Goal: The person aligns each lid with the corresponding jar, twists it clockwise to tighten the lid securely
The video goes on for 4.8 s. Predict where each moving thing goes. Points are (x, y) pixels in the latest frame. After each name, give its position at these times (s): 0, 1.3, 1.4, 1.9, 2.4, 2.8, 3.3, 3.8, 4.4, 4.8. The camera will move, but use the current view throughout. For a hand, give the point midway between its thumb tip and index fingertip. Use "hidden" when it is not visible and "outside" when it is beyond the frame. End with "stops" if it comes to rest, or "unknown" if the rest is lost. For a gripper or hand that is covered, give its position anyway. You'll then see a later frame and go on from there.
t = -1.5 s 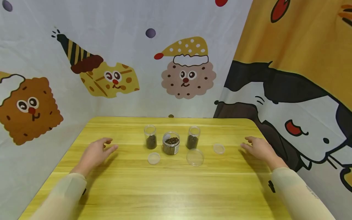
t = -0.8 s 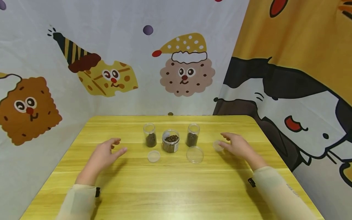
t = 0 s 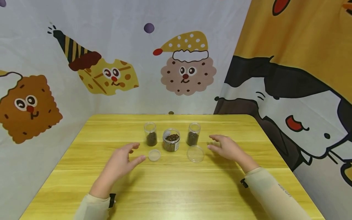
tall clear jar with dark contents: (151, 134) (151, 134) (151, 134) (151, 134) (149, 135) (141, 134) (155, 142) (161, 145) (167, 147) (168, 148)
small translucent round lid: (155, 155) (155, 155) (155, 155) (152, 156) (151, 160) (161, 146) (168, 135) (171, 139) (177, 142) (178, 144)
left hand: (142, 151) (146, 135) (147, 135) (151, 133) (151, 134) (144, 134) (158, 142) (163, 145) (169, 147) (170, 149)
right hand: (210, 142) (158, 163) (154, 164) (151, 161) (151, 162) (159, 145) (166, 131) (168, 137) (172, 143) (174, 144)

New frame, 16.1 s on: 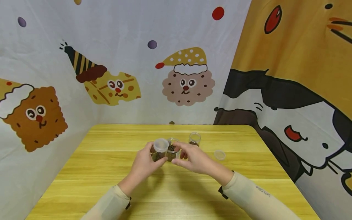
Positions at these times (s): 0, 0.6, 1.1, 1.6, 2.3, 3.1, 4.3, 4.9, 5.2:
tall clear jar with dark contents: (159, 152) (151, 152) (146, 150) (143, 148) (142, 143) stops
small translucent round lid: (161, 145) (151, 143) (145, 142) (141, 140) (141, 135) stops
left hand: (163, 153) (154, 150) (148, 148) (144, 146) (145, 143) (146, 142) (140, 153) (155, 155) (162, 153)
right hand: (173, 153) (172, 160) (172, 163) (169, 169) (158, 174) (159, 174) (181, 166) (195, 162) (194, 161)

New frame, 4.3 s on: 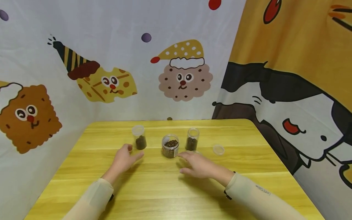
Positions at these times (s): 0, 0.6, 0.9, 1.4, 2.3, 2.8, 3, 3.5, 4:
wide clear jar with red label: (171, 147) (171, 147) (171, 147) (171, 147) (172, 146) (169, 145) (167, 147) (167, 154) (168, 156)
large clear round lid: (194, 160) (194, 160) (194, 160) (193, 161) (193, 160) (193, 159) (193, 151) (180, 147) (176, 152)
left hand: (138, 150) (153, 153) (160, 151) (168, 149) (173, 145) (171, 144) (169, 146) (172, 154) (172, 156)
right hand: (180, 163) (193, 158) (193, 158) (189, 162) (191, 161) (190, 156) (188, 150) (176, 145) (172, 151)

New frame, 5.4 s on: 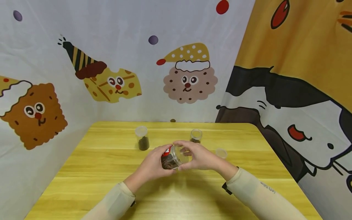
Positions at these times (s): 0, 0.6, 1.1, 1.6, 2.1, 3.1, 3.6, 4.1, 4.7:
right hand: (177, 157) (177, 157) (177, 156) (177, 154) (177, 154) (177, 159) (177, 158) (177, 155) (179, 150)

